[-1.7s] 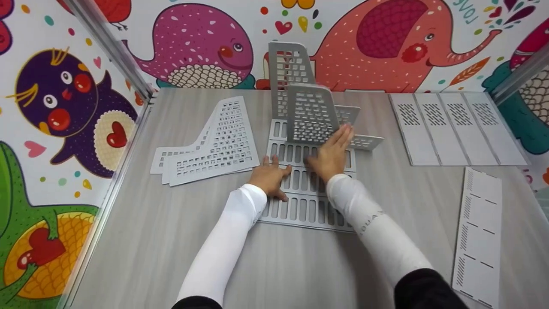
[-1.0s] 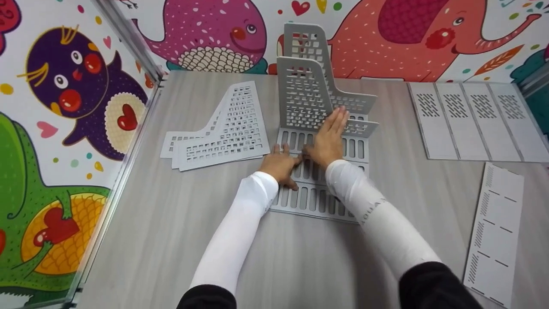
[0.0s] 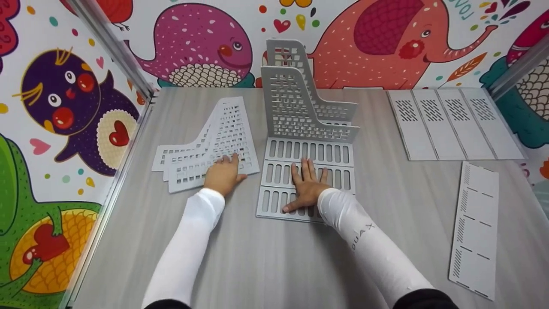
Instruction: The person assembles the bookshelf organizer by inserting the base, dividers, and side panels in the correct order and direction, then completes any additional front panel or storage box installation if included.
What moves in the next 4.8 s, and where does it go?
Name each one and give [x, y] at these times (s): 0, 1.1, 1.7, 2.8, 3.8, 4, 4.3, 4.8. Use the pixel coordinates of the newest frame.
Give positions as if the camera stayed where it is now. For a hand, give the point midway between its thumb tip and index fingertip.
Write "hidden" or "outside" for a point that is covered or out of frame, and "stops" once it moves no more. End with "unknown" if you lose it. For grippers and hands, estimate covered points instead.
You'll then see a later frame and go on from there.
gray L-shaped perforated divider: [221, 153] [206, 162] [180, 103] [302, 111] [394, 142] stops
left hand: [242, 170] [205, 175] [170, 151] [270, 149] [281, 190] stops

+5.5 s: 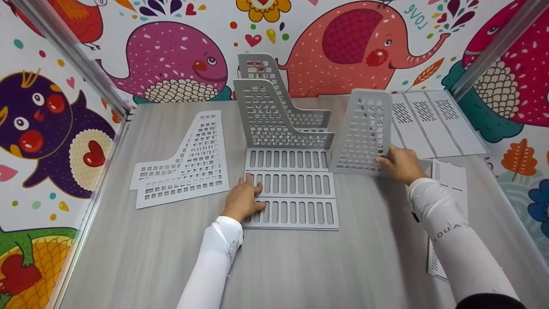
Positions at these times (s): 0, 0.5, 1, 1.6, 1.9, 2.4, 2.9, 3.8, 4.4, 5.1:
gray L-shaped perforated divider: [366, 140] [367, 149] [357, 147] [354, 147] [353, 148] [322, 146] [315, 144] [301, 144] [280, 144] [273, 142]
right hand: [380, 163] [376, 165] [367, 163] [364, 163] [364, 164] [339, 165] [332, 164] [317, 163] [298, 162] [293, 160]

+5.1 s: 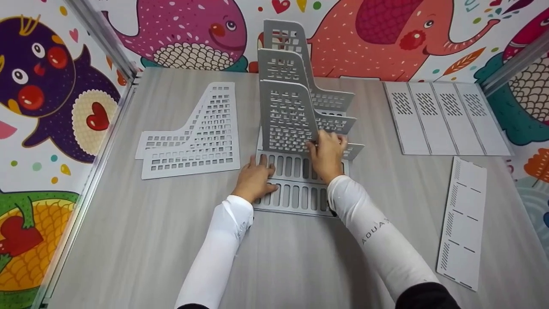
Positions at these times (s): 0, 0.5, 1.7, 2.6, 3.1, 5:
gray L-shaped perforated divider: [208, 140] [208, 140] [202, 172] [203, 180] [202, 178] [309, 127]
left hand: [277, 182] [274, 187] [223, 206] [188, 180] [191, 178] [286, 158]
right hand: [310, 144] [301, 143] [304, 144] [304, 145] [304, 145] [322, 160]

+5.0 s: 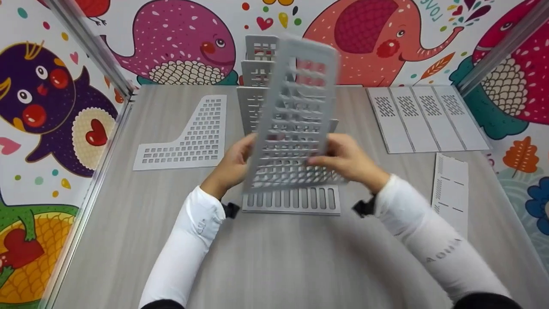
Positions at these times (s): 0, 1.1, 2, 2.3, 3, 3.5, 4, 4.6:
gray L-shaped perforated divider: [294, 129] [384, 162] [343, 162] [329, 160] [292, 159] [267, 156] [260, 151] [264, 154]
left hand: [274, 158] [251, 200] [247, 196] [247, 196] [247, 196] [248, 196] [247, 197] [245, 193]
right hand: [307, 158] [385, 177] [353, 176] [340, 175] [308, 175] [292, 175] [286, 173] [287, 173]

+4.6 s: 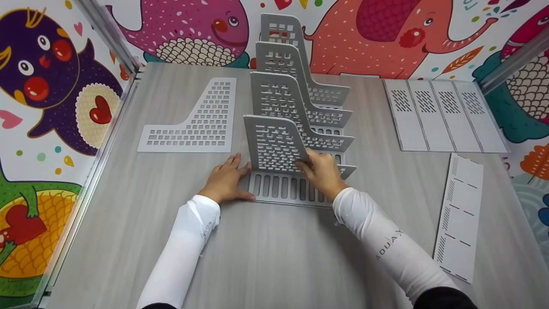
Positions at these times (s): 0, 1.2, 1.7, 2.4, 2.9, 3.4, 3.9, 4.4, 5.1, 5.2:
gray L-shaped perforated divider: [280, 149] [292, 117] [300, 126] stops
gray L-shaped perforated divider: [205, 124] [208, 128] [209, 134] [194, 115] [152, 48] [194, 46] [270, 66] [300, 80] [344, 128] [347, 135]
gray slotted organizer base: [293, 185] [294, 163] [304, 165] stops
left hand: [250, 182] [228, 160] [223, 155] [183, 129] [174, 100] [202, 93] [259, 109] [283, 117] [296, 167] [287, 173]
right hand: [296, 164] [298, 140] [298, 140] [298, 140] [299, 140] [299, 140] [325, 130] [384, 90] [347, 145] [352, 150]

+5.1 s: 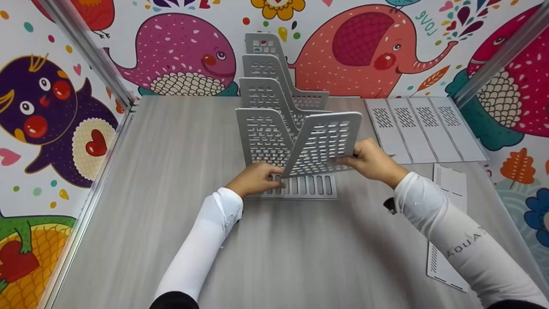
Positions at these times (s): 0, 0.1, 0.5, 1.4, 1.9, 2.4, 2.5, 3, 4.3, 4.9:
gray L-shaped perforated divider: [326, 148] [330, 154] [350, 170] [380, 178] [380, 181] [377, 183] [378, 184] [378, 185] [359, 183] [352, 183]
left hand: [286, 187] [279, 193] [273, 200] [272, 200] [272, 200] [273, 201] [273, 201] [275, 199] stops
right hand: [331, 163] [337, 167] [358, 183] [383, 192] [384, 195] [382, 196] [381, 197] [377, 192] [360, 193] [354, 193]

